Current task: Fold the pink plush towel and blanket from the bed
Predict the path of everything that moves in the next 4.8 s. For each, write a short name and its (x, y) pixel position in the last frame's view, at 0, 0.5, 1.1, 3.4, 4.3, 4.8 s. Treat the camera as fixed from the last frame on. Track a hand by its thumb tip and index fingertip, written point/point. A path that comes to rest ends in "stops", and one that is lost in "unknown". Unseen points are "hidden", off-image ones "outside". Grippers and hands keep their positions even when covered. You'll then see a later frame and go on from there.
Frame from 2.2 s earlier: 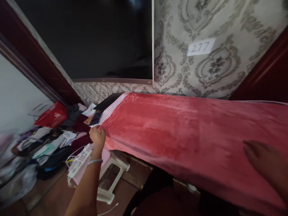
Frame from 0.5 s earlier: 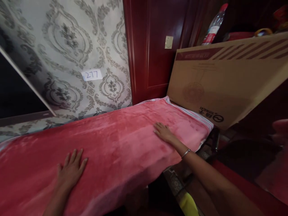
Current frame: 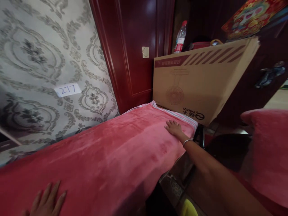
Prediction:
right hand: (165, 126)/(165, 122) (158, 123)/(158, 119) (163, 116)/(162, 113) (144, 109)/(145, 108) (139, 128)/(136, 124) (157, 119)/(158, 115)

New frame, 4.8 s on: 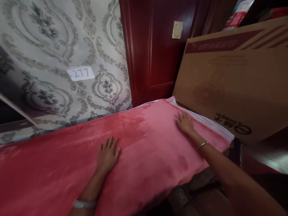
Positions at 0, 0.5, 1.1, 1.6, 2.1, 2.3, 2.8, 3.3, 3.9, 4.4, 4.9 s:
left hand: (118, 148)/(116, 139) (120, 150)/(119, 141) (68, 174)/(64, 166) (63, 178)/(61, 169) (62, 177)/(61, 167) (63, 177)/(61, 167) (61, 178)/(60, 168) (60, 178)/(60, 167) (58, 181)/(59, 170) (61, 182)/(63, 168) (60, 176)/(61, 164)
right hand: (175, 120)/(177, 114) (145, 144)/(142, 136) (146, 146)/(143, 137) (105, 159)/(104, 148) (131, 140)/(131, 134) (145, 133)/(146, 128) (84, 163)/(84, 154) (157, 121)/(158, 118) (100, 138)/(98, 132) (173, 115)/(174, 112) (144, 140)/(141, 131)

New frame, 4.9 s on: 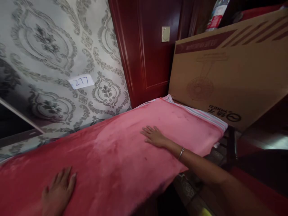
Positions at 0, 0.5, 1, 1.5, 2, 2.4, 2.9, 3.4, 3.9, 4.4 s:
left hand: (72, 176)/(71, 166) (73, 175)/(67, 168) (107, 170)/(104, 158) (127, 178)/(126, 164) (130, 184)/(127, 166) (109, 183)/(105, 168) (64, 186)/(60, 179) (111, 160)/(115, 151) (77, 163)/(74, 156) (77, 162)/(74, 156)
right hand: (146, 136)/(143, 129) (183, 127)/(184, 124) (141, 163)/(138, 150) (186, 143)/(186, 135) (137, 167)/(133, 155) (138, 168)/(134, 158) (138, 169)/(134, 158) (119, 155)/(117, 147) (78, 164)/(77, 156) (119, 127)/(121, 123)

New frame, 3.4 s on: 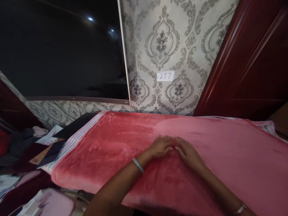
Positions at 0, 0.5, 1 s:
left hand: (170, 146)/(172, 141) (139, 131)/(137, 126) (140, 130)/(137, 125)
right hand: (176, 147)/(173, 139) (141, 132)/(140, 126) (177, 123)/(179, 120)

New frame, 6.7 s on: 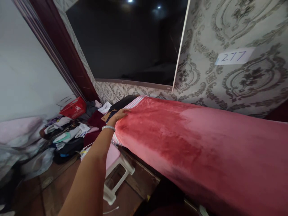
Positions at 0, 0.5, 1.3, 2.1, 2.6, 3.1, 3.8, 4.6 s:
pink plush towel: (216, 150) (222, 152) (235, 156) (240, 161) (251, 170) outside outside outside

